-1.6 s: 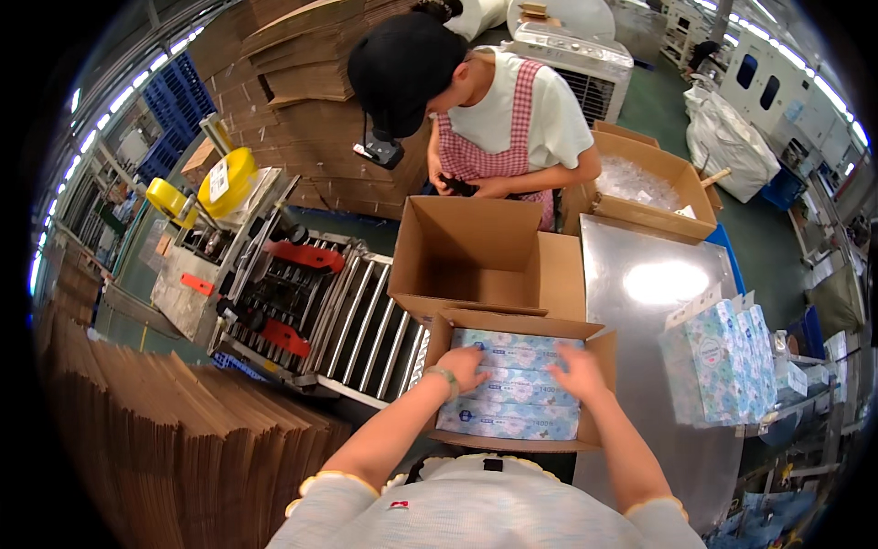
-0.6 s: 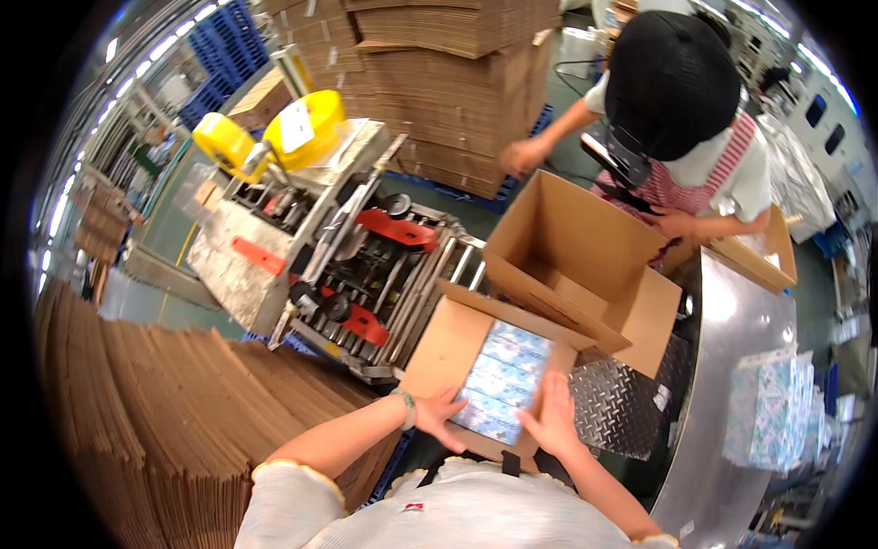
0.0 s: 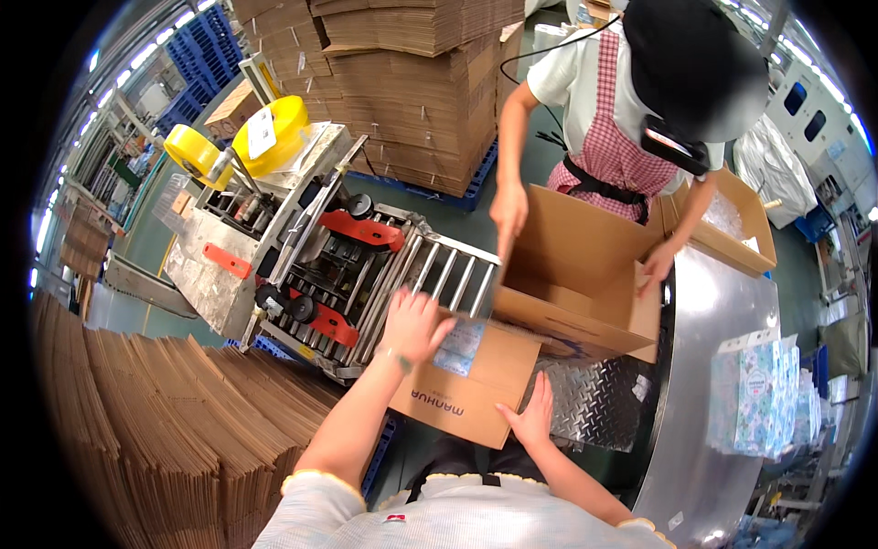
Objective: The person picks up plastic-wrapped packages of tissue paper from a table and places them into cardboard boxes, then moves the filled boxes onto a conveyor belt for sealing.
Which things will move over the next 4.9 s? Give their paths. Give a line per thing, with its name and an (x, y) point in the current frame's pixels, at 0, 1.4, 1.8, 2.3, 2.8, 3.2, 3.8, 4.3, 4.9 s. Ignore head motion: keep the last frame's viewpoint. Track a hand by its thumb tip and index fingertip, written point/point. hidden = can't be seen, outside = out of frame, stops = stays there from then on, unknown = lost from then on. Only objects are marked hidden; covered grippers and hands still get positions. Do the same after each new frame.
brown cardboard box: (460, 373) (337, 251) (333, 281) (333, 281) (333, 281) hidden hidden hidden hidden
brown cardboard box: hidden hidden hidden hidden hidden hidden (528, 410) (536, 424) (601, 417)
left hand: (453, 332)/(437, 310) (370, 313)/(347, 286) (209, 413)/(183, 390) unknown
right hand: (500, 407)/(543, 373) (406, 264)/(421, 253) (476, 379)/(472, 376) (508, 421)/(506, 415) (525, 432)/(522, 426) (563, 504)/(594, 436) (611, 463)/(613, 453) (639, 452)/(639, 436) (648, 444)/(652, 425)

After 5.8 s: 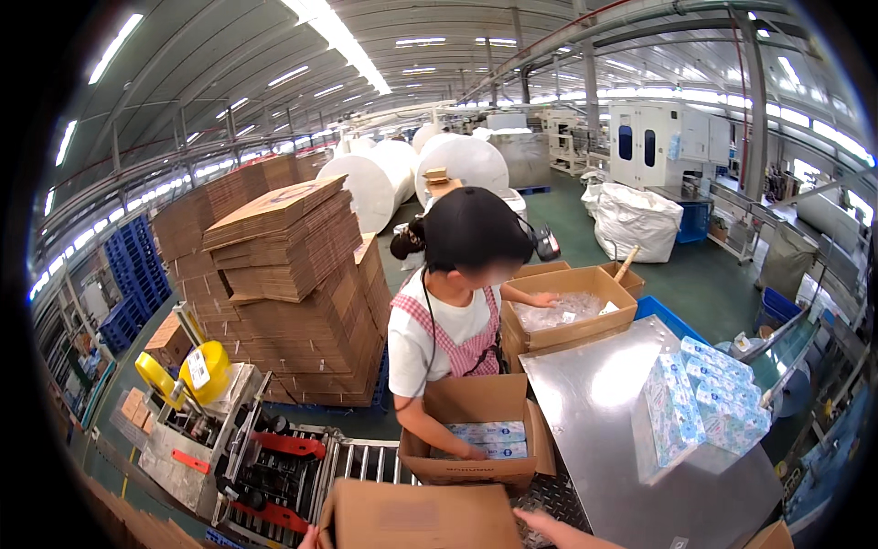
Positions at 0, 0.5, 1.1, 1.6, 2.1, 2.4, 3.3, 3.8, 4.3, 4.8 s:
brown cardboard box: (418, 519) (507, 520) (470, 529) (503, 520) stops
blue floral tissue pack: (669, 416) (669, 416) (653, 406) (633, 473) (627, 450) (532, 470) outside outside stops
blue floral tissue pack: (727, 423) (727, 423) (727, 423) (727, 423) (674, 444) (649, 455) (488, 535) (504, 525) stops
left hand: (312, 538)/(325, 543) (441, 516)/(445, 513) (408, 514)/(391, 499) (617, 481)/(639, 448) (583, 459)/(590, 425) (498, 514)/(491, 483) outside outside/(471, 526) outside/(483, 538) outside/(462, 544)
right hand: (496, 517)/(509, 519) outside/(449, 529) (630, 433)/(651, 412) (699, 450)/(714, 415) (674, 479)/(693, 436) (669, 448)/(672, 443) (506, 546)/(488, 536) (674, 540)/(700, 528) outside outside/(683, 544)

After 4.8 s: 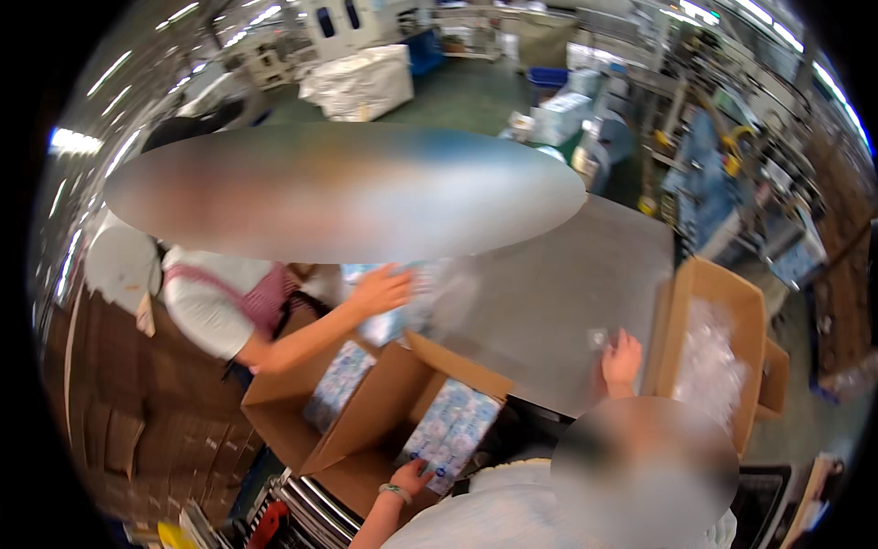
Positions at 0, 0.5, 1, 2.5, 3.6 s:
blue floral tissue pack: (464, 439) (463, 442) (456, 419) stops
blue floral tissue pack: hidden (516, 192) (516, 192) (507, 180) (495, 293)
blue floral tissue pack: hidden hidden (521, 147) (521, 147) (511, 194)
left hand: (435, 474)/(425, 464) (432, 471)/(425, 460) (472, 414)/(479, 393) (426, 431)/(423, 428) (468, 321)/(480, 289)
right hand: (614, 347)/(620, 333) (598, 343)/(604, 341) (472, 405)/(468, 411) (532, 194)/(534, 156) (541, 236)/(539, 192)

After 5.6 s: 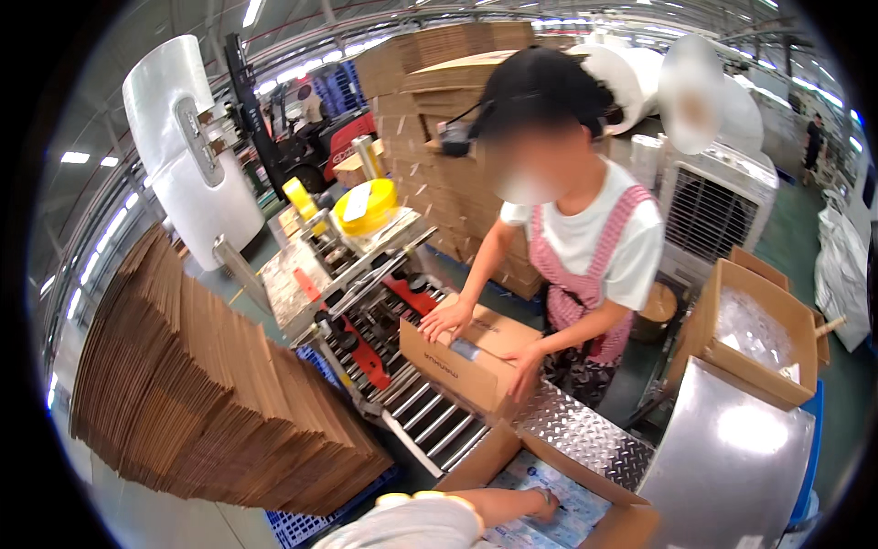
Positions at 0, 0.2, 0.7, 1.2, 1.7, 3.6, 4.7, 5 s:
brown cardboard box: (546, 497) (546, 497) (546, 497) (546, 497) (546, 497) (496, 462) (430, 393) (419, 352)
blue floral tissue pack: (542, 522) (545, 548) (545, 548) (545, 548) hidden hidden hidden hidden
blue floral tissue pack: (556, 490) (575, 500) (602, 546) (602, 546) hidden hidden hidden hidden
blue floral tissue pack: hidden outside outside outside (622, 545) (481, 490) hidden hidden
blue floral tissue pack: hidden hidden hidden outside outside (524, 446) hidden hidden
left hand: (546, 518)/(557, 507) (591, 525)/(603, 520) outside/(713, 543) (657, 547)/outside (551, 539)/(581, 495) (439, 427)/(441, 417) (443, 421)/(444, 391) (440, 376)/(443, 351)

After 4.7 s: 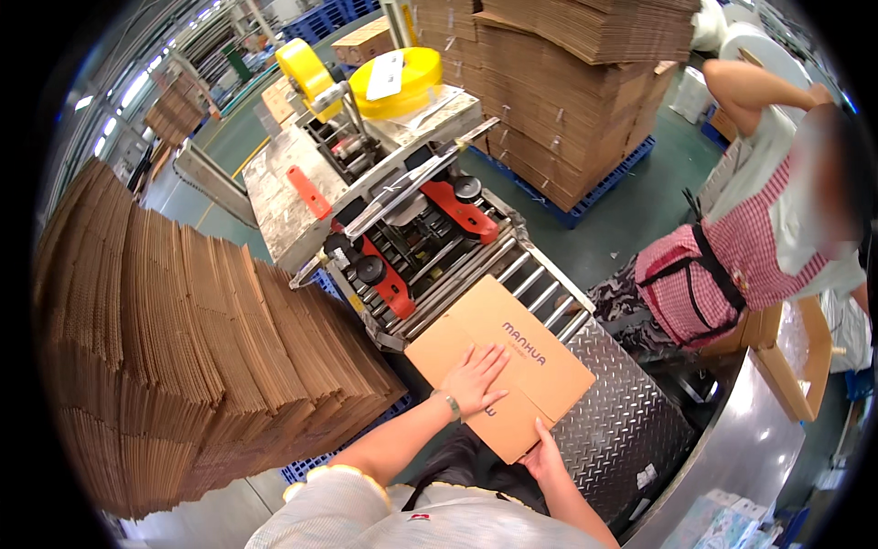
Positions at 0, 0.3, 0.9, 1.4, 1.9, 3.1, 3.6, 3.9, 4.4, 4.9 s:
brown cardboard box: (499, 365) (483, 306) (425, 241) (359, 348) (359, 348) hidden hidden hidden hidden hidden
brown cardboard box: hidden hidden hidden hidden hidden (538, 502) (565, 546) (612, 532) (607, 525) (589, 474)
left hand: (504, 390)/(505, 351) (498, 329)/(501, 294) (451, 315)/(445, 279) (102, 371)/(80, 349) unknown
right hand: (537, 421)/(526, 418) (539, 357)/(523, 353) (485, 271)/(499, 270) (531, 393)/(529, 385) (535, 419)/(531, 417) outside/(585, 532) outside (634, 541)/(676, 519) (616, 531)/(628, 504) (629, 474)/(629, 470)

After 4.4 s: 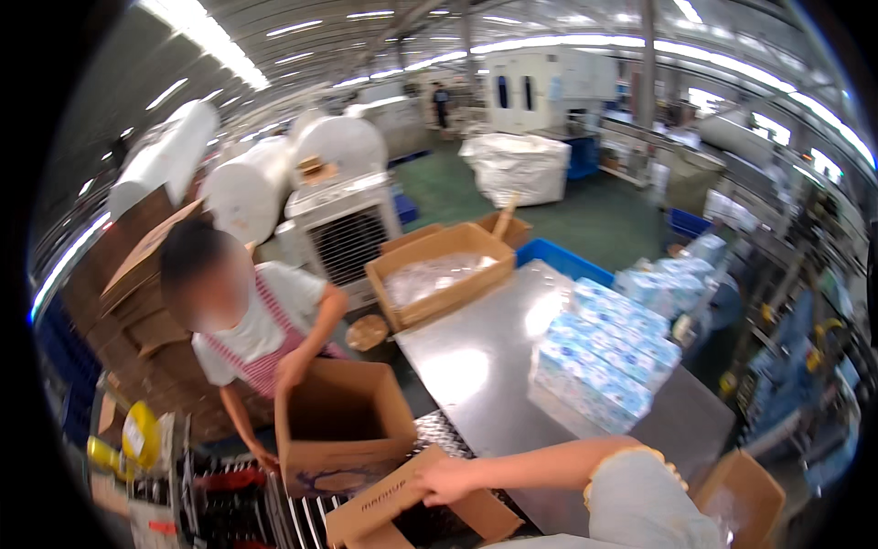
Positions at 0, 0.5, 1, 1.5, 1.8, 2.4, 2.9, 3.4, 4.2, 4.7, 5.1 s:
brown cardboard box: (418, 511) (400, 505) (410, 497) (425, 494) stops
blue floral tissue pack: hidden (615, 330) (615, 330) (615, 330) (615, 330) (600, 324) (604, 414) (580, 431) (428, 499) (466, 524) (452, 534)
blue floral tissue pack: hidden (622, 307) (622, 307) (622, 307) (622, 307) (622, 307) (622, 307) (592, 374) (544, 442) (388, 468) (439, 515)
left hand: outside/(405, 538) (305, 536)/(284, 521) (350, 532)/(360, 529) (358, 537)/(353, 531) (336, 528)/(323, 520) (493, 465)/(503, 450) (576, 441)/(596, 409) (558, 447)/(586, 425) (395, 537)/(377, 512) (442, 546)/(437, 520) (429, 544)/(424, 537)
right hand: (430, 505)/(413, 488) (427, 474)/(435, 471) (342, 533)/(347, 522) (510, 463)/(505, 437) (522, 436)/(521, 415) (611, 347)/(623, 312) (621, 438)/(619, 393) (603, 415)/(605, 372) (587, 425)/(562, 423) (444, 492)/(425, 453) (453, 517)/(443, 508)

